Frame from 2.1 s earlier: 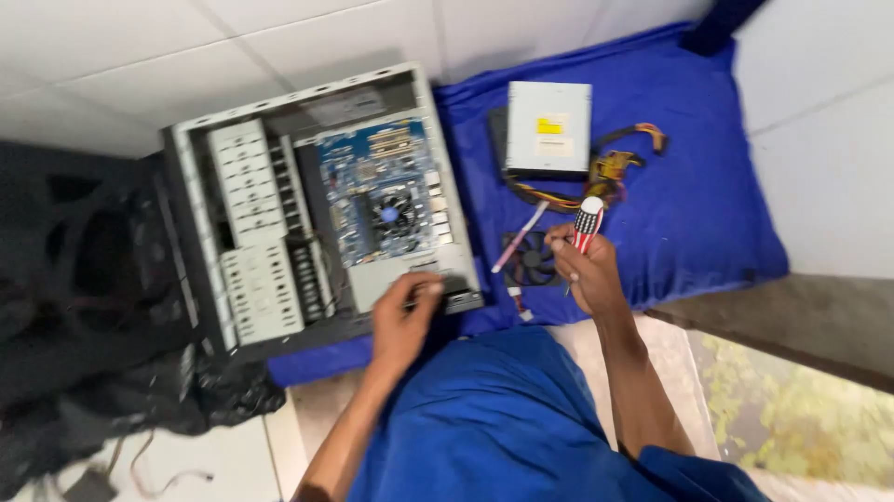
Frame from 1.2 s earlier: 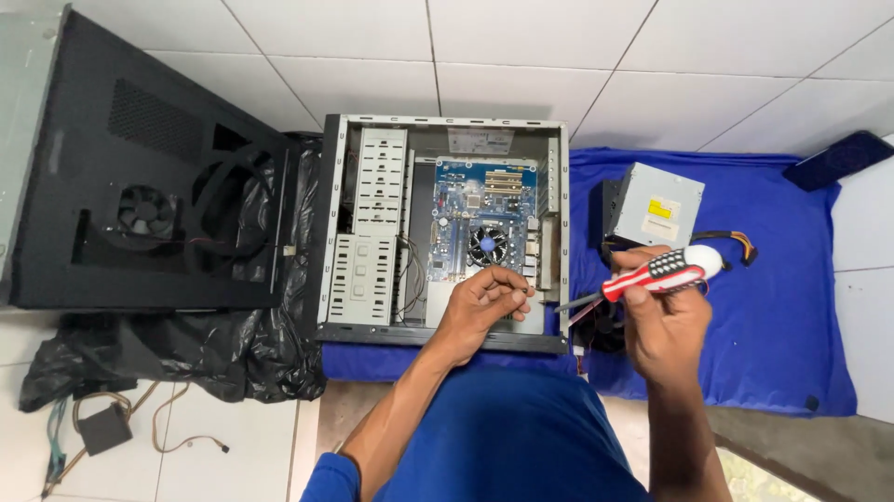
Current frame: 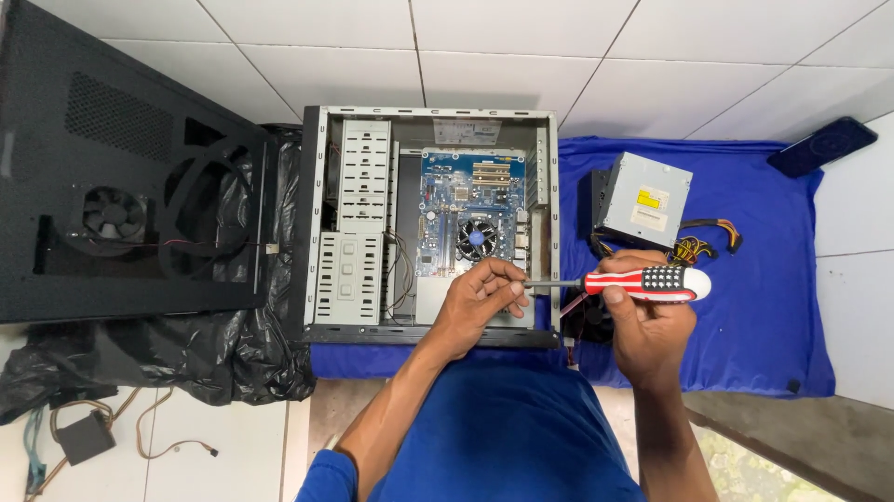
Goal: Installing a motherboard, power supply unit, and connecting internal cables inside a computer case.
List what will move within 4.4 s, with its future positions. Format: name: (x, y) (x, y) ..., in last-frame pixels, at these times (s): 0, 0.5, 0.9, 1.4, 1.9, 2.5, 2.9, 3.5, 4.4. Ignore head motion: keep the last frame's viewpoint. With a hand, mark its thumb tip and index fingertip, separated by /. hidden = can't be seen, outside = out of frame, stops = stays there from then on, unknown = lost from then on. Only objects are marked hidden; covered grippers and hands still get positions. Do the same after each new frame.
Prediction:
red and white flag-pattern screwdriver: (629, 283) (630, 282) (624, 280) (586, 273) (546, 281) (533, 228) (501, 149) (473, 144) (455, 134)
left hand: (519, 285)/(522, 277) (520, 284)/(522, 276) (515, 281)/(518, 273) (486, 264)/(489, 255) (467, 249)/(472, 243) (460, 217)/(455, 193) (451, 226)/(422, 205) (441, 228)/(431, 213) (437, 224)/(427, 210)
right hand: (614, 283)/(611, 267) (618, 281)/(616, 263) (604, 283)/(662, 244) (615, 281)/(622, 264) (564, 288)/(566, 278) (542, 239)/(551, 223) (503, 163)/(515, 146) (491, 152)/(488, 143) (465, 142)/(462, 136)

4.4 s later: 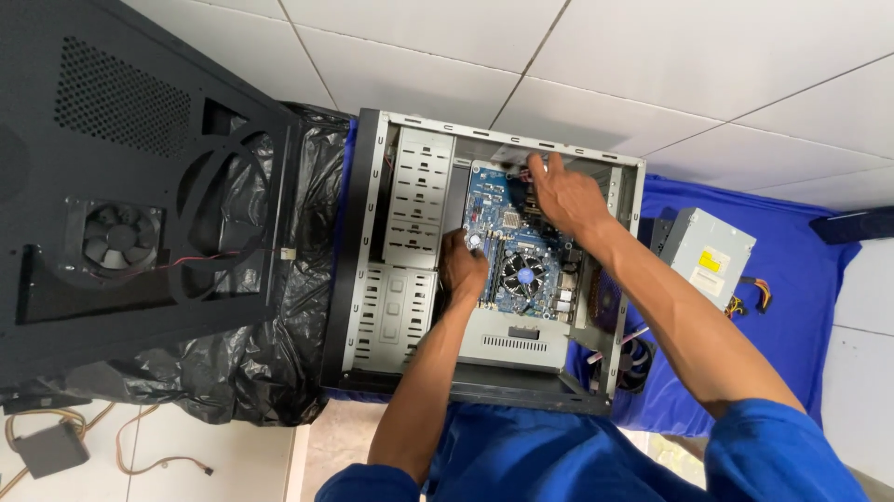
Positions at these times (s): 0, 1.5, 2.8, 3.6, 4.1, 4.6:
red and white flag-pattern screwdriver: (532, 173) (526, 156) (531, 166) (534, 164) (528, 170) (527, 165)
left hand: (478, 252)/(468, 233) (531, 178)/(528, 175) (477, 250)/(466, 233) (527, 174)/(544, 156) (529, 173)/(539, 162) (534, 172)/(538, 166)
right hand: (544, 186)/(538, 176) (537, 169)/(542, 158) (535, 181)/(537, 165) (567, 246)/(572, 242) (527, 332)/(520, 316) (540, 334)/(532, 324)

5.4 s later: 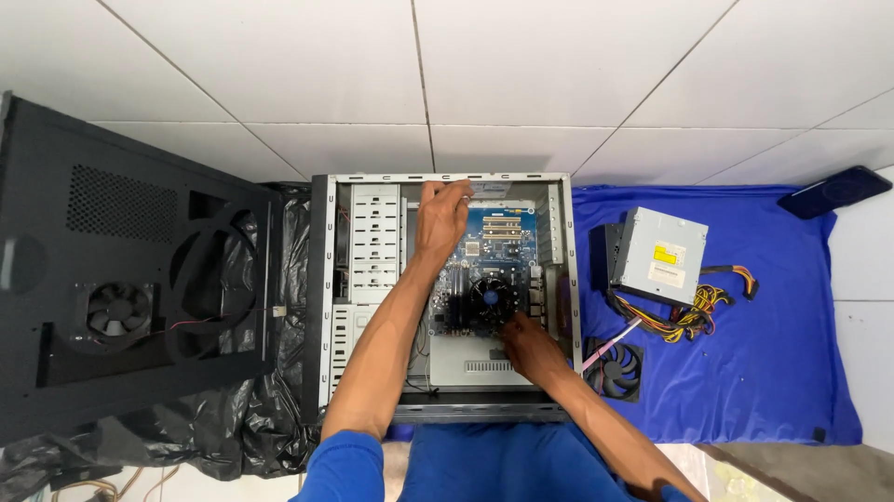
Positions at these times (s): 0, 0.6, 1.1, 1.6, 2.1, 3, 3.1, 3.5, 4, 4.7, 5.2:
left hand: (466, 199)/(471, 194) (462, 199)/(464, 196) (467, 200)/(465, 191) (464, 201)/(471, 195) (465, 198)/(469, 194) (463, 196)/(464, 195) (463, 195)/(468, 197) (468, 200)/(469, 192) (470, 206)/(470, 196) (471, 205)/(478, 195) (444, 189)/(468, 175)

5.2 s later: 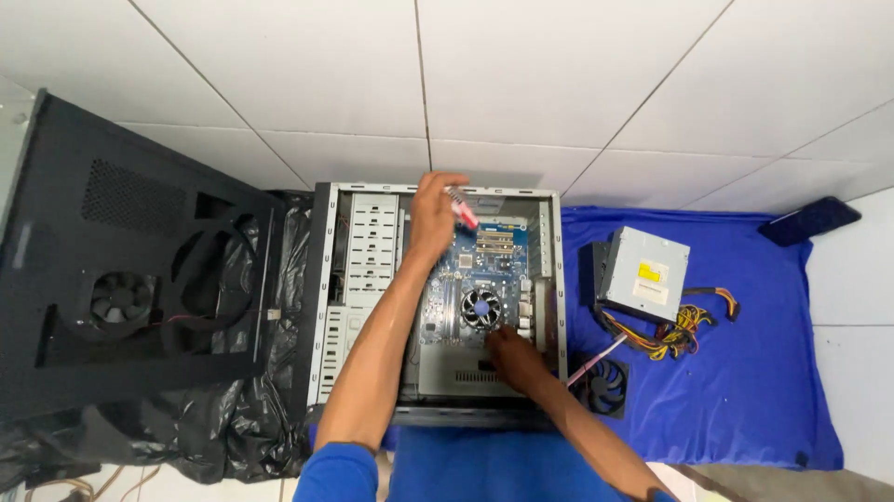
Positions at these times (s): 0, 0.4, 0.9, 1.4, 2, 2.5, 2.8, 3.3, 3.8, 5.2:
red and white flag-pattern screwdriver: (462, 211) (429, 348) (429, 366) (431, 371) (420, 366) (420, 365) (420, 364) (412, 362) (420, 370) (434, 376)
left hand: (444, 197)/(466, 185) (438, 326)/(436, 329) (433, 336)/(430, 336) (432, 333)/(430, 335) (423, 329)/(428, 331) (419, 331)/(426, 334) (422, 336)/(431, 340) (430, 334)/(428, 335) (441, 342)/(428, 349) (454, 344)/(439, 339)
right hand: (498, 357)/(492, 342) (495, 352)/(491, 339) (490, 358)/(490, 341) (491, 384)/(514, 352) (495, 380)/(522, 348) (493, 374)/(520, 351) (492, 384)/(501, 365) (630, 391)/(626, 372) (745, 408)/(745, 399) (662, 372)/(666, 352)

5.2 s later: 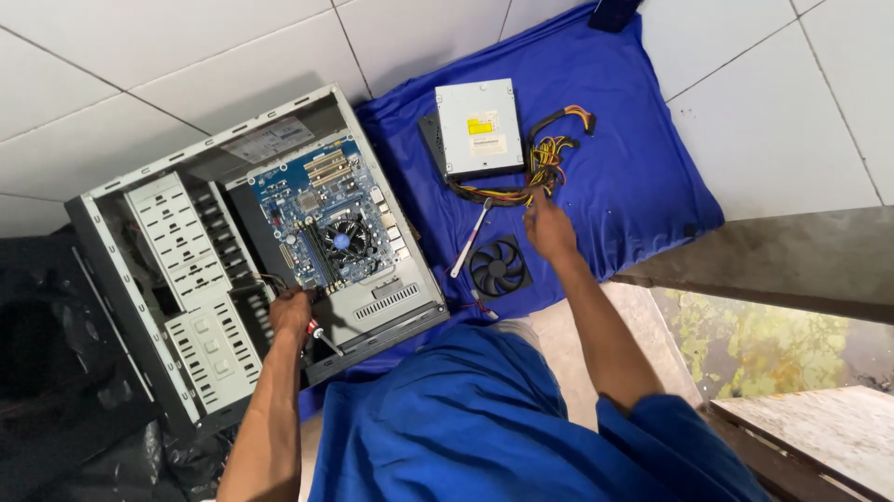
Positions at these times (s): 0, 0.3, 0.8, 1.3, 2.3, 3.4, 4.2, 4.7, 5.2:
red and white flag-pattern screwdriver: (314, 330) (316, 330) (317, 329) (318, 327) (318, 334) (326, 386) (312, 398) (280, 365) (303, 354)
left hand: (316, 293)/(306, 293) (312, 293)/(304, 291) (311, 293)/(301, 290) (312, 294)/(301, 288) (308, 297)/(298, 293) (327, 301)/(334, 293) (328, 313)/(333, 299) (245, 306)/(249, 295) (273, 298)/(277, 291)
right hand: (528, 219)/(524, 198) (525, 201)/(524, 190) (494, 223)/(491, 217) (498, 224)/(494, 221) (478, 216)/(480, 203) (311, 316)/(306, 304) (327, 309)/(324, 302) (511, 205)/(505, 205) (512, 227)/(515, 216)

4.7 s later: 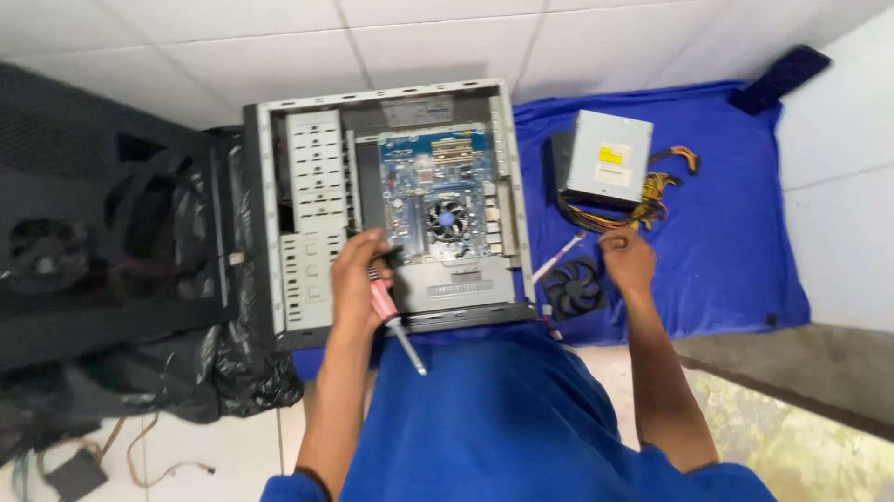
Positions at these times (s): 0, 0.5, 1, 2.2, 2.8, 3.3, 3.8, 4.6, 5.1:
red and white flag-pattern screwdriver: (384, 304) (394, 304) (406, 298) (424, 293) (477, 299) (591, 296) (552, 276) (517, 285) (485, 293)
silver optical drive with yellow label: (609, 158) (609, 158) (609, 158) (609, 158) (623, 156) (700, 263) (704, 287) (324, 282) (176, 328)
left hand: (376, 241)/(379, 233) (399, 243)/(402, 238) (409, 236)/(411, 232) (399, 241)/(409, 239) (435, 252)/(453, 250) (589, 257)/(577, 263) (572, 288)/(554, 276) (337, 263)/(385, 258) (140, 320)/(208, 323)
right hand: (612, 238)/(605, 236) (598, 261)/(602, 251) (596, 286)/(597, 279) (603, 221)/(597, 223) (639, 175)/(629, 186) (704, 295)/(716, 298) (712, 322)/(713, 323) (331, 374)/(334, 349) (406, 334)/(402, 315)

